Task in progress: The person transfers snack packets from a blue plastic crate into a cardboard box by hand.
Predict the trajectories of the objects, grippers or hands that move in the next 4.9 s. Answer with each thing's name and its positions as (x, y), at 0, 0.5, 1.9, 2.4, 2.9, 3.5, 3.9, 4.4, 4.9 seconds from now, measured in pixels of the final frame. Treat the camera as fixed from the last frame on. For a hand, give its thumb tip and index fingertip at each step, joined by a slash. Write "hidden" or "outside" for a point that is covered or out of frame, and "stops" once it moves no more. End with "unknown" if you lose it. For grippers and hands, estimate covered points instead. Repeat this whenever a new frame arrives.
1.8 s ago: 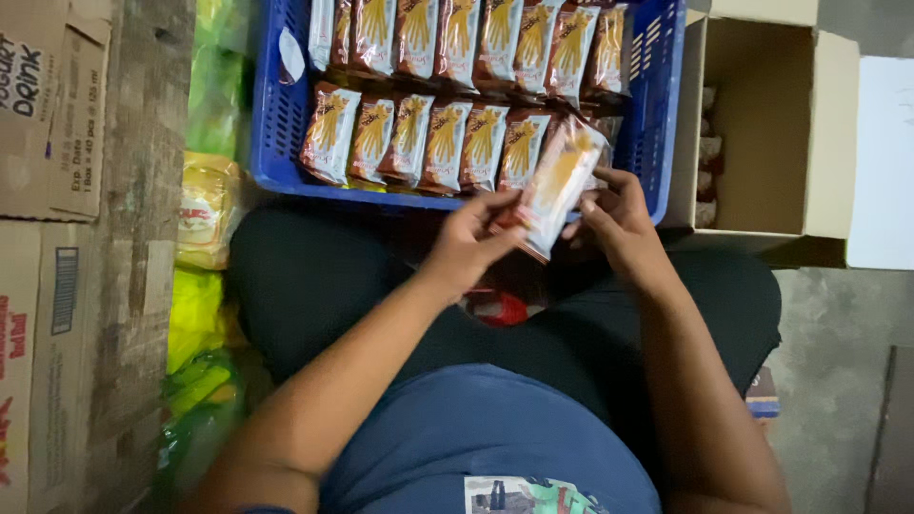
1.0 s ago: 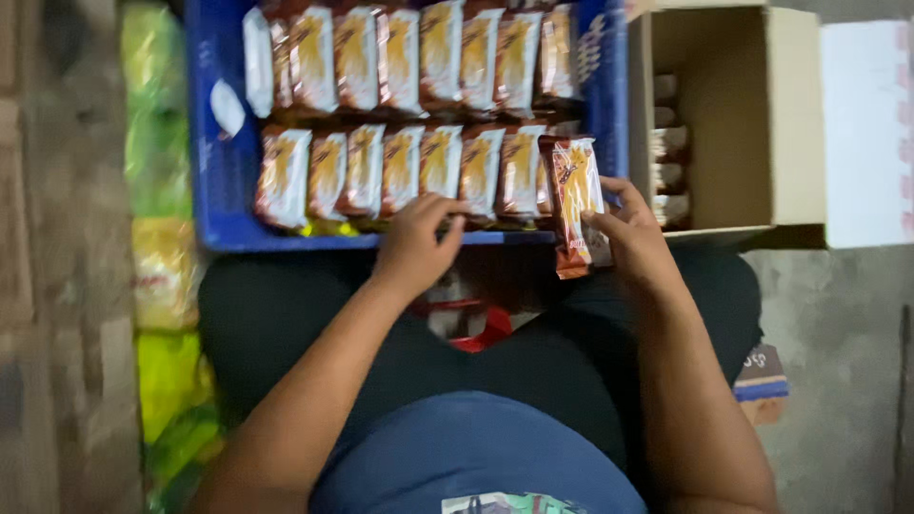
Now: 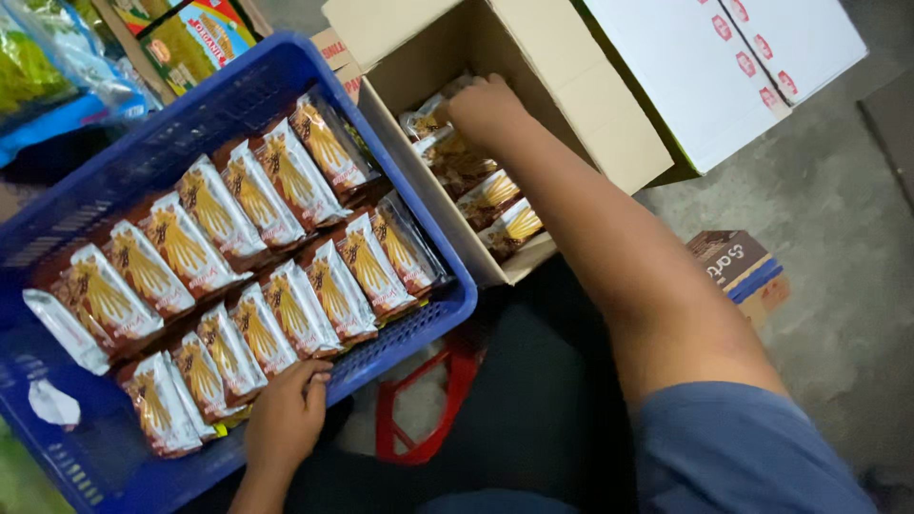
brown and white snack packet: (106, 296) (106, 296) (106, 296) (106, 296) (106, 296) (106, 296) (46, 351) (169, 430) (327, 384)
left hand: (319, 381)/(330, 370) (313, 378)/(331, 370) (319, 376)/(332, 367) (311, 373)/(313, 364) (199, 375)/(212, 363) (137, 321)/(147, 315) (111, 354)/(127, 387) (187, 439)/(184, 443) (342, 483)/(335, 458)
right hand: (474, 122)/(438, 124) (470, 155)/(427, 105) (506, 179)/(464, 137) (412, 293)/(389, 270) (379, 328)/(380, 321) (366, 340)/(372, 331) (360, 348)/(364, 335) (351, 329)/(338, 320) (364, 361)/(361, 338)

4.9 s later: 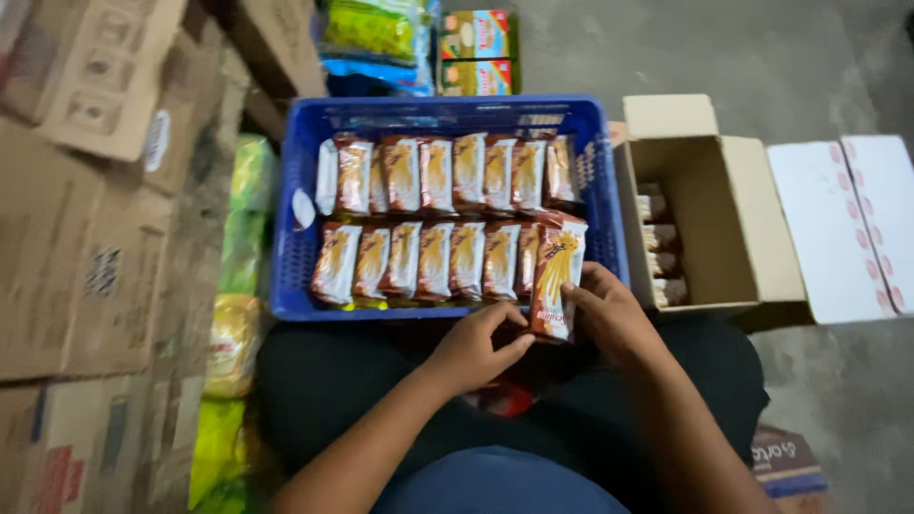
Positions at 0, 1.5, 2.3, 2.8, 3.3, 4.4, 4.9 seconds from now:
brown and white snack packet: (556, 276) (623, 181) (629, 184) stops
left hand: (527, 342)/(524, 328) (496, 301)/(493, 310) (492, 305)/(493, 309) stops
right hand: (563, 286)/(561, 276) (644, 201)/(638, 179) (620, 209)/(630, 194) (632, 226)/(628, 226) (630, 225)/(632, 222) (612, 207)/(600, 188) (614, 213)/(615, 188)

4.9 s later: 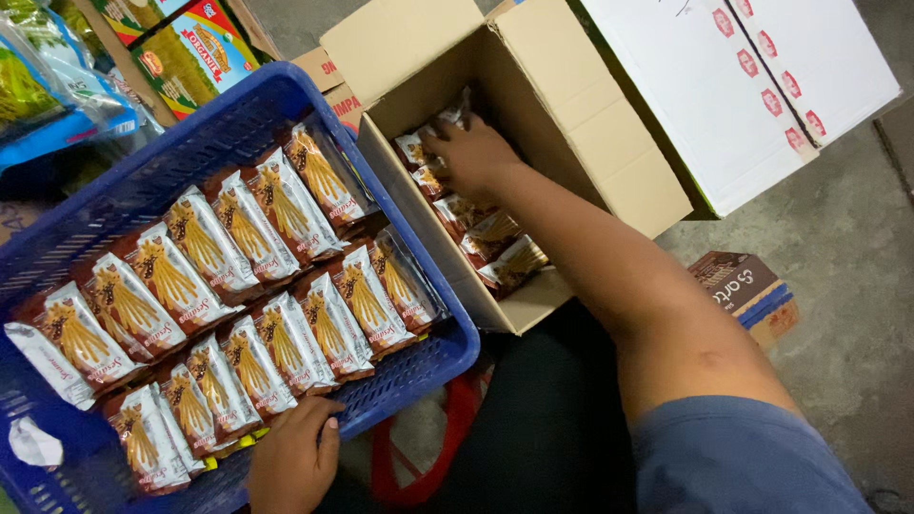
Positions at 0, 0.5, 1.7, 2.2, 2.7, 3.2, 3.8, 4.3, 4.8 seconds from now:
brown and white snack packet: (134, 304) (134, 304) (134, 304) (134, 304) (134, 304) (134, 304) (125, 313) (178, 433) (362, 441)
left hand: (334, 422)/(342, 410) (330, 421)/(342, 409) (337, 419)/(345, 409) (333, 421)/(330, 417) (199, 438)/(209, 423) (140, 358)/(146, 347) (153, 348)/(156, 358) (192, 483)/(181, 479) outside/(337, 486)
right hand: (438, 175)/(421, 139) (431, 195)/(411, 152) (534, 240)/(538, 236) (446, 330)/(435, 312) (387, 359)/(395, 348) (382, 379)/(396, 373) (390, 371)/(402, 368) (391, 363)/(393, 349) (359, 462)/(368, 406)

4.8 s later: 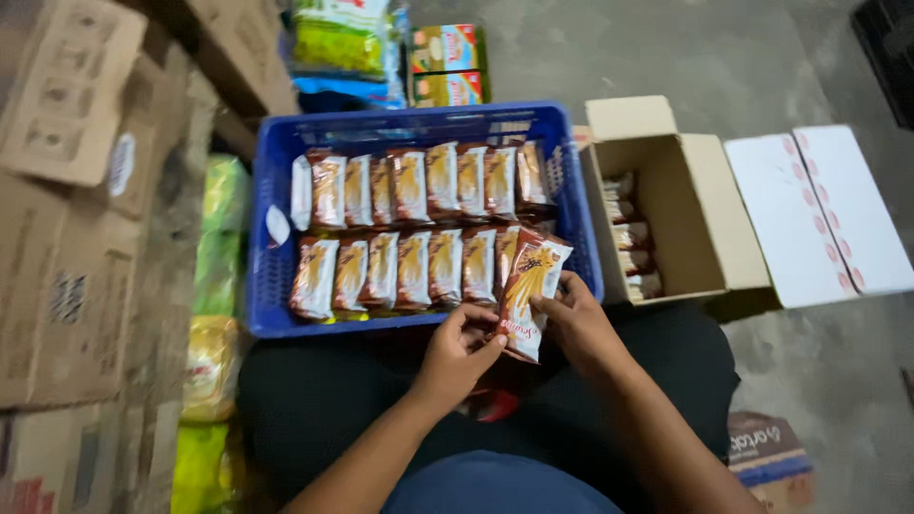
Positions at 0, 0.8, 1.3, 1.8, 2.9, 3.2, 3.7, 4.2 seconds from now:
brown and white snack packet: (530, 293) (650, 226) (606, 300) (615, 298) (641, 277) stops
left hand: (504, 338)/(494, 317) (485, 295)/(483, 299) (473, 297)/(472, 302) (469, 301)/(469, 305) (478, 295)/(475, 297) (475, 289)/(475, 283) (371, 268)/(375, 263) (400, 205)/(397, 218)
right hand: (531, 297)/(541, 277) (642, 227)/(657, 228) (620, 294)/(603, 285) (639, 285)/(621, 288) (647, 247)/(637, 236) (566, 279)/(557, 268) (533, 281)/(530, 276) (540, 281)/(536, 279)

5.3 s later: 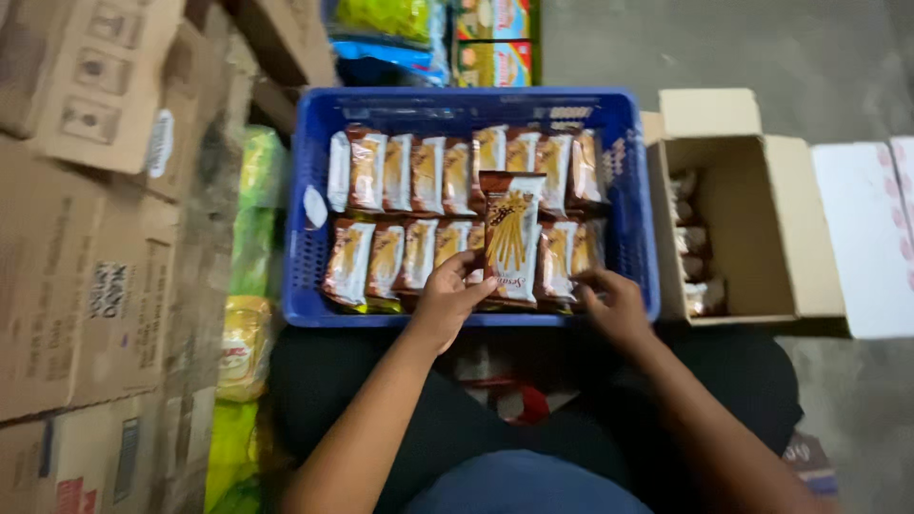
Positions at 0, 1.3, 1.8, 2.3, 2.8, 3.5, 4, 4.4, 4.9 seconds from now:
brown and white snack packet: (511, 238) (714, 251) (678, 259) (676, 258) (690, 257) stops
left hand: (498, 281)/(489, 255) (550, 310)/(543, 310) (543, 307)/(543, 307) (543, 309)/(541, 310) (547, 307)/(538, 308) (548, 305)/(541, 309) (537, 293)/(531, 292) (445, 280)/(449, 272) (457, 206)/(456, 209)
right hand: (577, 289)/(573, 279) (695, 264)/(699, 249) (660, 262)/(657, 250) (679, 279)/(654, 257) (662, 269)/(671, 243) (715, 279)/(701, 267) (612, 308)/(612, 294) (564, 299)/(558, 295) (572, 303)/(562, 303)

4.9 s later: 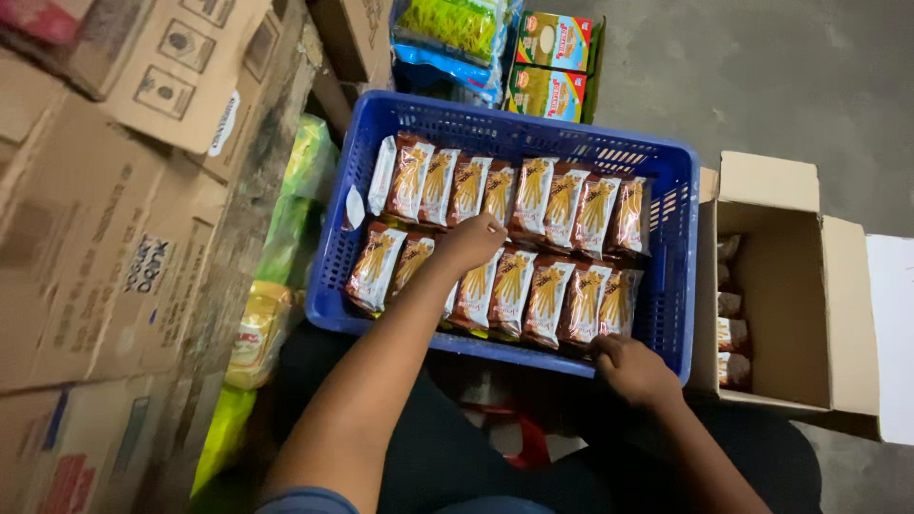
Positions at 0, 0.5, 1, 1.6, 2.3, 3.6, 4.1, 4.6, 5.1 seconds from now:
brown and white snack packet: (533, 197) (532, 195) (532, 208) (596, 328) (847, 410) (700, 294) (720, 295) (738, 294) (738, 294)
left hand: (505, 236)/(501, 237) (527, 212)/(506, 206) (522, 222)/(516, 224) (575, 349)/(553, 320) (601, 357)/(595, 347) (594, 352)/(588, 357) (587, 353)/(582, 359) (594, 348)/(589, 354) (602, 346)/(592, 347)
right hand: (600, 355)/(589, 352) (603, 357)/(593, 353) (604, 353)/(596, 353) (628, 337)/(617, 313) (832, 420)/(838, 394) (698, 318)/(688, 279) (706, 352)/(685, 291) (689, 336)/(679, 294) (705, 333)/(706, 326)

